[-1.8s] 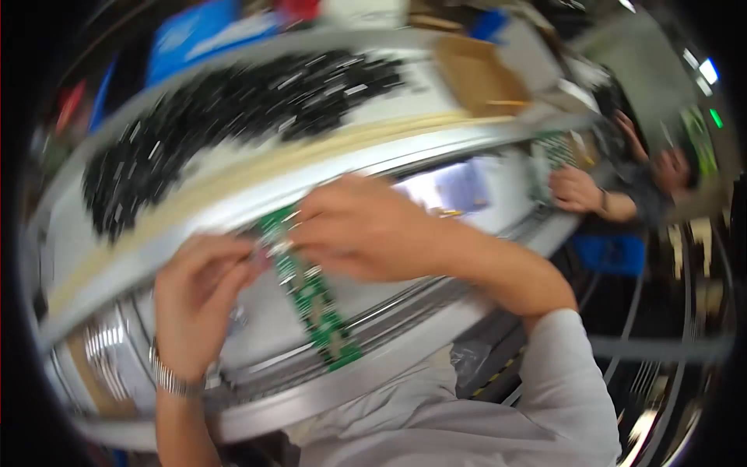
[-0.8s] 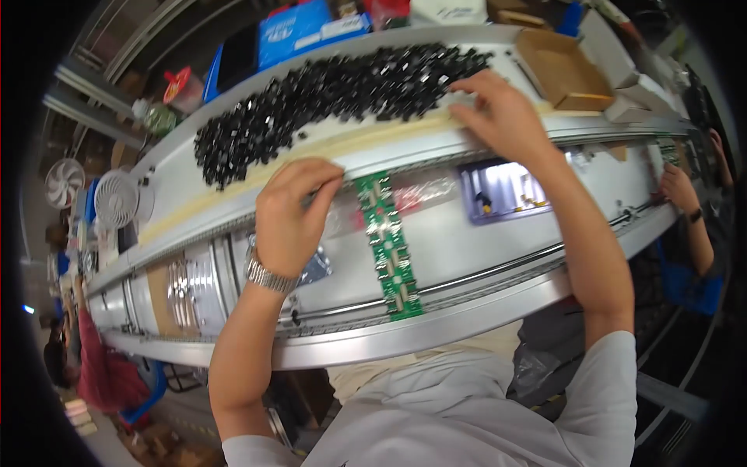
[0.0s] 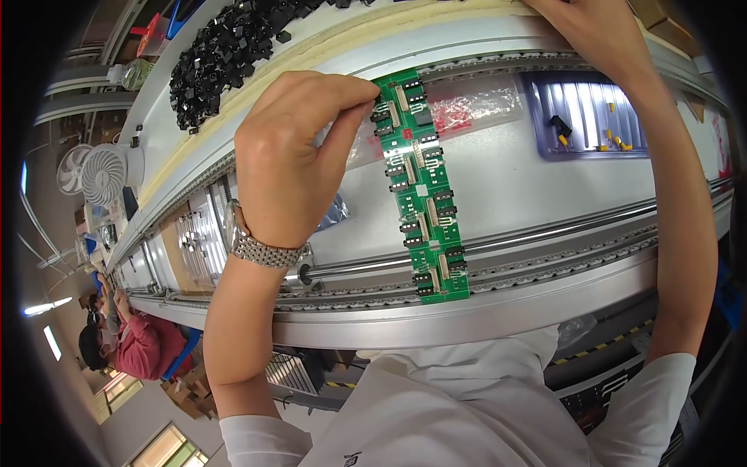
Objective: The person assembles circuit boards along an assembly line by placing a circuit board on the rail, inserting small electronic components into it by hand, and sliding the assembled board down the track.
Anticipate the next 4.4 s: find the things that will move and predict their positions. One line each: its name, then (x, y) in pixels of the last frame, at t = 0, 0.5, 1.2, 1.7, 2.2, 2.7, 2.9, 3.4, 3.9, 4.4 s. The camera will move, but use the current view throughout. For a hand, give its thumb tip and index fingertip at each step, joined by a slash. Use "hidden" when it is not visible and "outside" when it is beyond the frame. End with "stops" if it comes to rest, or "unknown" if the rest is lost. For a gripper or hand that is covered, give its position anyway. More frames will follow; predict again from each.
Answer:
small black component: hidden hidden (521, 5) (443, 139) (434, 164) (434, 178) (434, 177) (426, 188) stops
small black component: hidden hidden hidden (348, 100) (386, 113) (406, 116) (402, 118) (401, 145) (399, 141) (394, 143)
left hand: (357, 112)/(370, 97) (295, 58)/(298, 36) (291, 36)/(290, 27) (328, 124)/(335, 95) (359, 140)/(365, 115) (364, 139)/(369, 114) (361, 144)/(369, 120) (381, 157)/(395, 138) (378, 166)/(397, 147) (335, 8)/(335, 3)
right hand: (532, 4)/outside (529, 3)/outside (526, 46)/(497, 6) (488, 148)/(459, 136) (496, 176)/(472, 172) (491, 185)/(472, 181) (489, 185)/(471, 178) (519, 7)/(520, 3) outside (512, 7)/outside

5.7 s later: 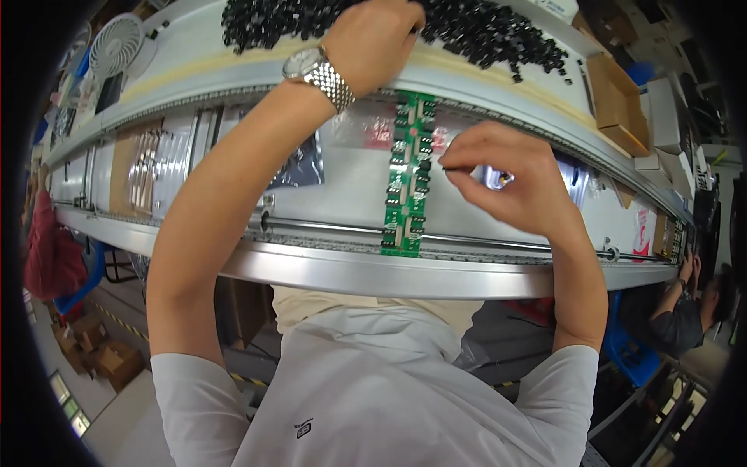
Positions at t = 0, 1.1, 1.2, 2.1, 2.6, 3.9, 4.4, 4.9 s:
small black component: (445, 167) (420, 207) stops
small black component: (416, 28) (421, 131) (414, 140) (402, 178) (398, 174) stops
small black component: hidden hidden hidden hidden hidden (512, 148) (435, 242) (420, 251)
left hand: (409, 34)/(418, 27) (404, 149)/(422, 130) (399, 158)/(418, 137) (376, 183)/(391, 180) (371, 187)/(382, 181) (422, 43)/(421, 42) (436, 40)/(437, 38) (375, 64)/(380, 57)
right hand: (456, 180)/(449, 165) (504, 98)/(509, 86) (506, 86)/(510, 73) (529, 76)/(530, 62) (522, 83)/(520, 75) (511, 163)/(513, 140) (450, 250)/(442, 239) (442, 264)/(436, 261)

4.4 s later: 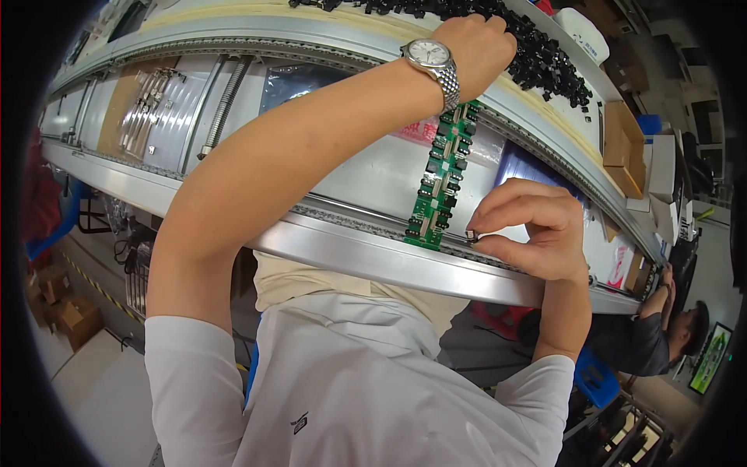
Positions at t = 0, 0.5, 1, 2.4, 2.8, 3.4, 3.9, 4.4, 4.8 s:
small black component: (472, 236) (445, 243) stops
small black component: hidden hidden hidden (482, 162) (483, 173) (425, 208) (420, 206) (420, 204) (426, 207)
left hand: (488, 50)/(489, 48) (435, 54)/(439, 50) (416, 97)/(423, 94) (469, 163)/(482, 148) (443, 176)/(469, 168) (390, 215)/(409, 210) (388, 213)/(405, 208) (369, 212)/(399, 205) (413, 132)/(440, 128)
right hand: (478, 247)/(477, 235) (461, 260)/(459, 255) (462, 259)/(457, 254) (491, 182)/(500, 170) (483, 192)/(491, 173) (498, 157)/(497, 155) (505, 157)/(504, 158) (502, 141)/(500, 144) (490, 183)/(476, 169)

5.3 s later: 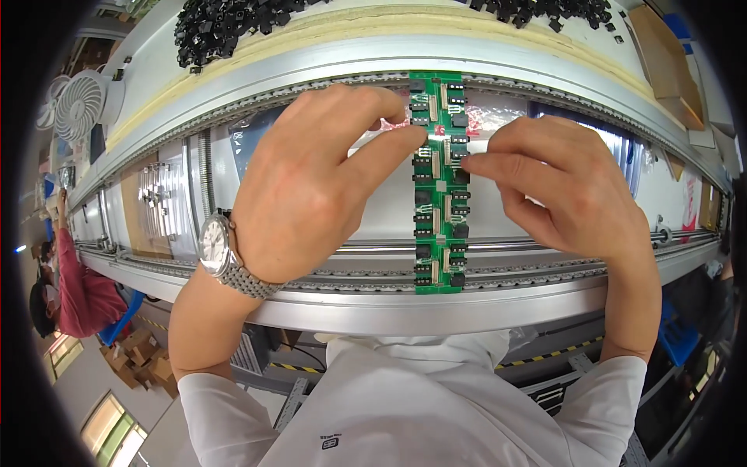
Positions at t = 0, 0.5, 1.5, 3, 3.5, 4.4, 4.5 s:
left hand: (369, 160)/(405, 141) (368, 178)/(399, 163) (366, 179)/(402, 163) (391, 231)/(415, 220) (389, 229)/(410, 217) (388, 218)/(406, 208) (386, 216)/(404, 204)
right hand: (518, 181)/(486, 169) (522, 179)/(493, 166) (513, 189)/(491, 177) (462, 277)/(457, 239) (441, 310)/(448, 252) (543, 210)/(537, 201) (535, 217)/(526, 211)

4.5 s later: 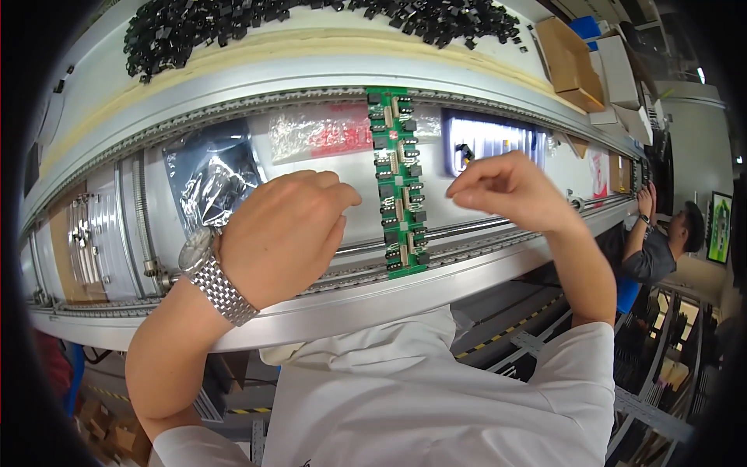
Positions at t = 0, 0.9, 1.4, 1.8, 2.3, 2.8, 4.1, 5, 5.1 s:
green circuit board strip: (398, 181) (436, 179) (496, 176) (535, 177) (561, 176) (583, 176) (600, 176) (609, 171) (609, 172)
small black component: (375, 99) (410, 102) hidden hidden hidden hidden hidden hidden hidden
small black component: (414, 170) (448, 169) hidden hidden hidden hidden hidden hidden hidden
small black component: (379, 141) (413, 141) hidden hidden hidden hidden hidden hidden hidden
small black component: (385, 191) (417, 186) hidden hidden hidden hidden hidden hidden hidden
small black component: (423, 258) (460, 252) hidden hidden hidden hidden hidden hidden hidden
small black component: (391, 237) (423, 228) hidden hidden hidden hidden hidden hidden hidden
left hand: (330, 219)/(343, 207) (321, 218)/(334, 206) (315, 224)/(327, 207) (310, 227)/(323, 207) (306, 233)/(319, 210) (303, 236)/(317, 213) (315, 246)/(334, 215) stops
right hand: (460, 202)/(452, 198) (445, 217)/(445, 220) (496, 208)/(494, 211) (531, 201)/(529, 204) (555, 197)/(553, 198) (579, 194)/(577, 195) (596, 192)/(594, 191) (593, 180)/(597, 181) (594, 179)/(598, 181)

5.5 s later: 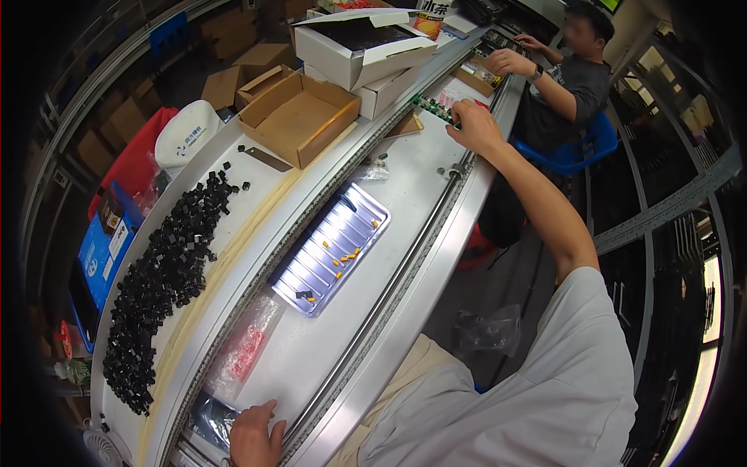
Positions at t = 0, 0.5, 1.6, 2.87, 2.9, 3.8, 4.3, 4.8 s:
green circuit board strip: (447, 114) (449, 113) (454, 104) (462, 100) stops
left hand: (285, 426)/(277, 405) (279, 424)/(272, 404) (277, 426)/(272, 405) (270, 416)/(268, 401) (268, 415)/(266, 400) (270, 407)/(258, 378) (276, 412)/(262, 381) (275, 410)/(266, 380)
right hand: (453, 127)/(459, 122) (454, 122)/(461, 116) (458, 114)/(466, 107) (416, 155)/(426, 150) (394, 181)/(403, 173) (265, 387)/(257, 369) (267, 389)/(266, 374) (273, 393)/(273, 371)

